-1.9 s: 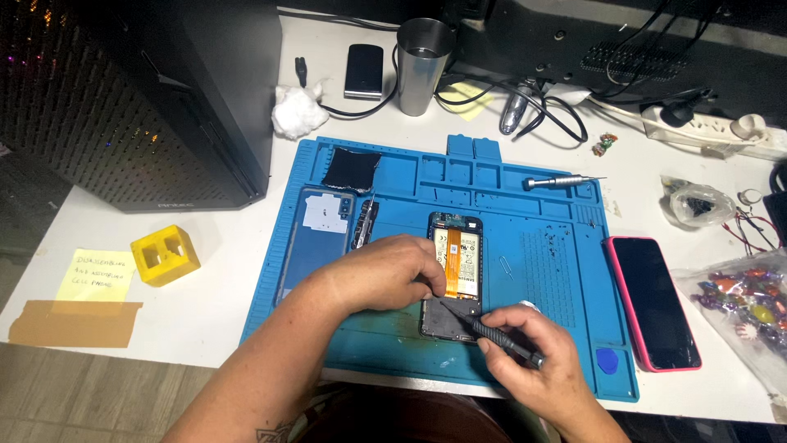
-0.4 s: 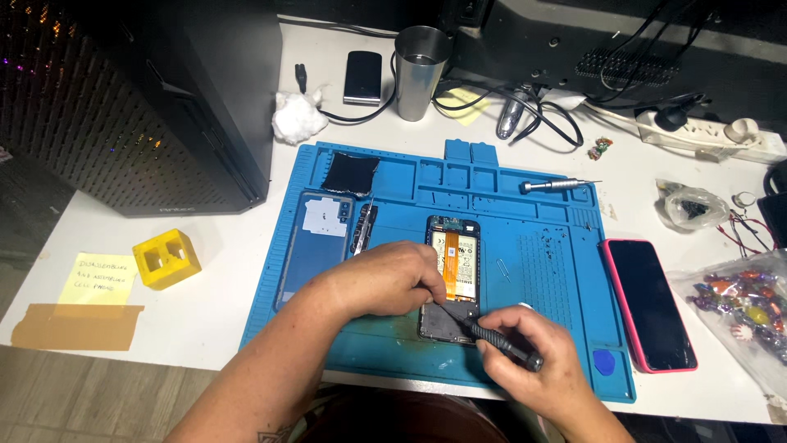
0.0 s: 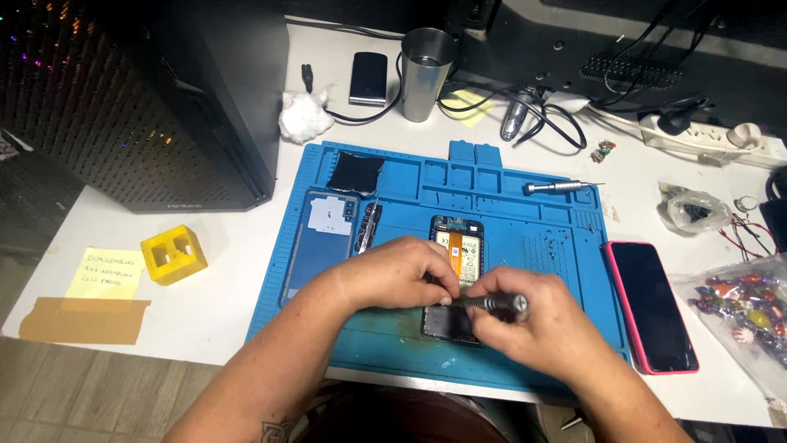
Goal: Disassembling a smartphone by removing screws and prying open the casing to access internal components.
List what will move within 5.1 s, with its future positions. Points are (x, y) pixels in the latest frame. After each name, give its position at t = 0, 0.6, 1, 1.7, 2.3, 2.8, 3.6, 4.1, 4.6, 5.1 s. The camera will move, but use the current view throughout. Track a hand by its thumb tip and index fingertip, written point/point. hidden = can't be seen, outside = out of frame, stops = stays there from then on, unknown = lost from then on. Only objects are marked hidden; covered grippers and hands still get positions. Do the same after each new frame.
black precision screwdriver: (487, 303) (475, 275) (471, 280) (473, 279) (473, 274) (470, 270) (473, 278) (460, 278) (455, 274) (470, 268)
right hand: (479, 317)/(473, 306) (452, 283)/(475, 287) (466, 286)/(454, 278) (462, 290)/(452, 282) (463, 287)/(455, 275) (462, 284)/(469, 288) (456, 297)/(473, 284) (444, 297)/(448, 279) (441, 284)/(439, 274) (443, 295)/(454, 274)

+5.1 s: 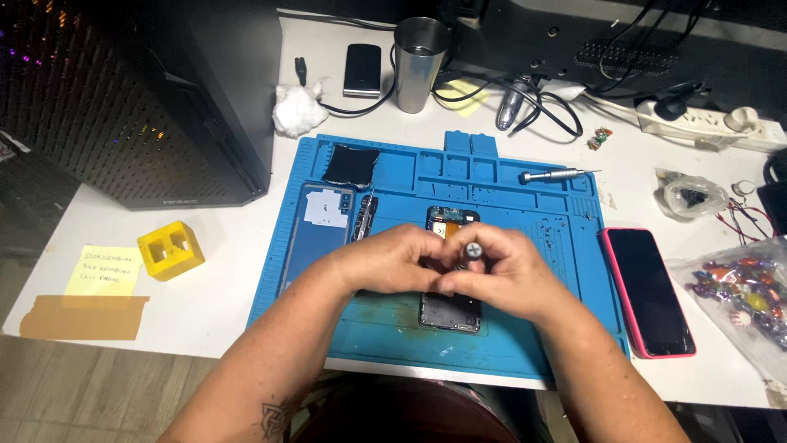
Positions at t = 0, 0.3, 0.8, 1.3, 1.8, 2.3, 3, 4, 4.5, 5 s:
black precision screwdriver: (465, 260) (462, 258) (460, 275) (466, 279) (535, 270) (531, 268) (527, 268) (517, 272) (497, 279) (478, 274)
left hand: (453, 292)/(462, 278) (445, 280)/(460, 274) (438, 284)/(432, 274) (442, 289)/(453, 289) (436, 292)/(436, 296) (434, 280)/(435, 291) (445, 298)/(441, 290) (429, 289)/(440, 296) (434, 276)/(443, 276) (437, 284)/(455, 285)
right hand: (439, 286)/(449, 265) (444, 283)/(450, 266) (442, 292)/(426, 261) (459, 292)/(437, 267) (513, 281)/(518, 262) (510, 274)/(515, 258) (510, 276)/(515, 258) (499, 282)/(505, 264) (480, 293)/(479, 252) (463, 289)/(462, 253)

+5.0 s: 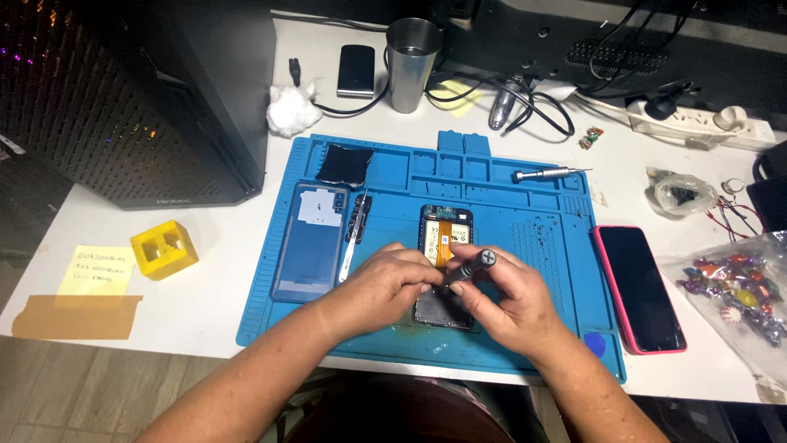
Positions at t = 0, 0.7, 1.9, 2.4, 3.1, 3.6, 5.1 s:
black precision screwdriver: (467, 269) (461, 273) (437, 258) (454, 262) (455, 258) (453, 262) (453, 269)
left hand: (428, 280)/(446, 281) (429, 281)/(442, 286) (447, 290)/(441, 282) (448, 290)/(448, 276) (444, 286)/(451, 276) (442, 283)/(448, 276) (434, 277)/(454, 269)
right hand: (453, 284)/(452, 248) (445, 287)/(445, 254) (429, 276)/(437, 252) (435, 273)/(435, 259) (434, 270)/(436, 255) (455, 261)/(440, 253) (440, 280)/(436, 263)

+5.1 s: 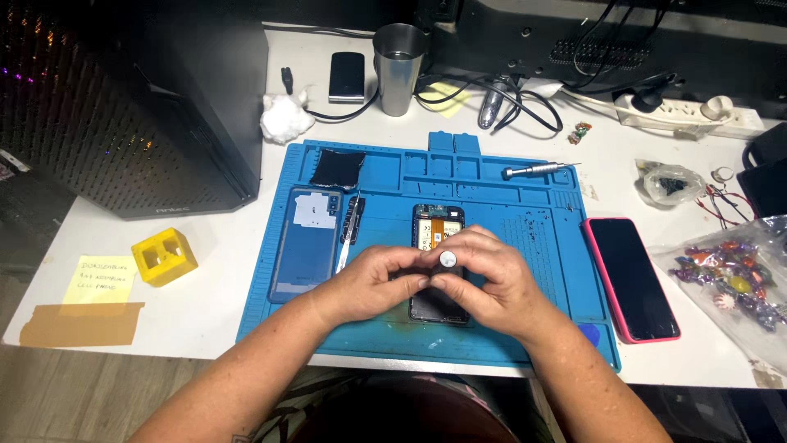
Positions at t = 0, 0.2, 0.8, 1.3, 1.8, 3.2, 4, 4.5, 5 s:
left hand: (426, 275)/(444, 267) (436, 289)/(445, 271) (441, 284)/(453, 271) (435, 277)/(448, 273) (431, 279)/(444, 271) (439, 284)/(445, 266) (435, 286)/(434, 276) stops
right hand: (429, 277)/(425, 261) (424, 283)/(433, 266) (424, 284)/(413, 262) (431, 270)/(417, 262) (420, 277)/(427, 261) (420, 285)/(436, 214) (419, 283)/(428, 253) (425, 277)/(423, 263) (421, 281)/(436, 260)

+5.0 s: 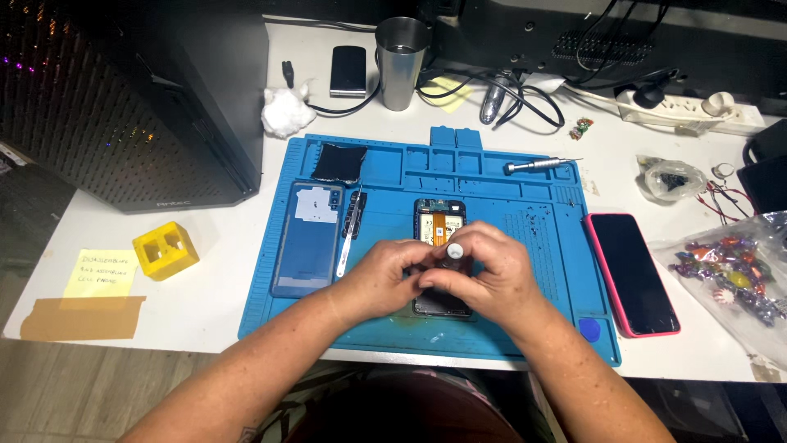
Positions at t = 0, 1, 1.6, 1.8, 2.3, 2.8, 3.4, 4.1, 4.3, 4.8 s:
black precision screwdriver: (450, 260) (452, 260) (444, 264) (448, 263) (448, 265) (454, 264) (452, 262) (605, 240) (592, 252) (569, 250)
left hand: (433, 279)/(443, 271) (437, 279)/(446, 268) (438, 283)/(442, 267) (438, 280)/(447, 272) (434, 280)/(452, 268) (437, 279)/(448, 273) (440, 280)/(445, 263) (412, 296)/(433, 286) (410, 301)/(421, 297) (438, 310)/(435, 296)
right hand: (423, 275)/(438, 255) (424, 281)/(444, 257) (426, 279)/(434, 267) (423, 278)/(448, 267) (431, 282)/(433, 270) (426, 290)/(442, 264) (426, 283)/(452, 266) (633, 224)/(616, 226) (585, 236)/(589, 238) (549, 245)/(556, 238)

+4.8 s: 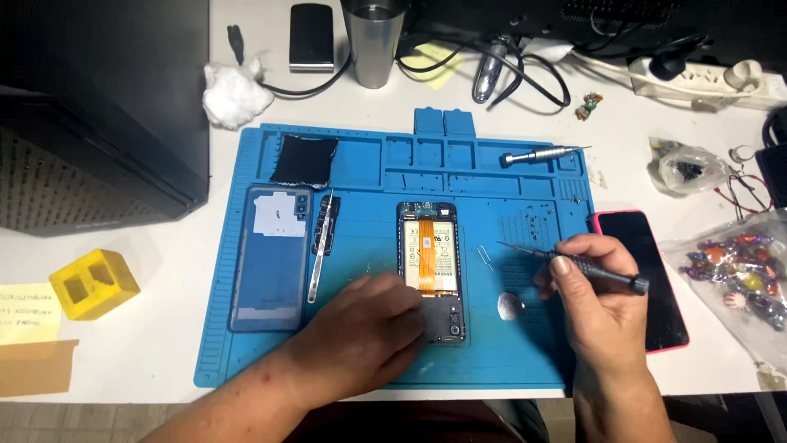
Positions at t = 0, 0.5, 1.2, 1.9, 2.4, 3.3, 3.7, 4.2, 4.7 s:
black precision screwdriver: (580, 267) (583, 277) (570, 292) (567, 292) (564, 291) (570, 292) (571, 292) (527, 276) (537, 277)
left hand: (426, 342)/(423, 325) (424, 356)/(417, 339) (401, 340)/(427, 317) (391, 345)/(395, 335) (395, 345)/(399, 340) (380, 349)/(380, 354) (367, 313)/(386, 309) (383, 257)/(381, 237) (416, 248)/(423, 227)
right hand: (557, 261)/(565, 251) (555, 265)/(561, 263) (535, 279)/(542, 278) (532, 280)/(539, 283) (531, 279)/(538, 284) (532, 279)/(539, 284) (541, 280)/(542, 287) (511, 250)/(510, 271) (525, 244)/(527, 266)

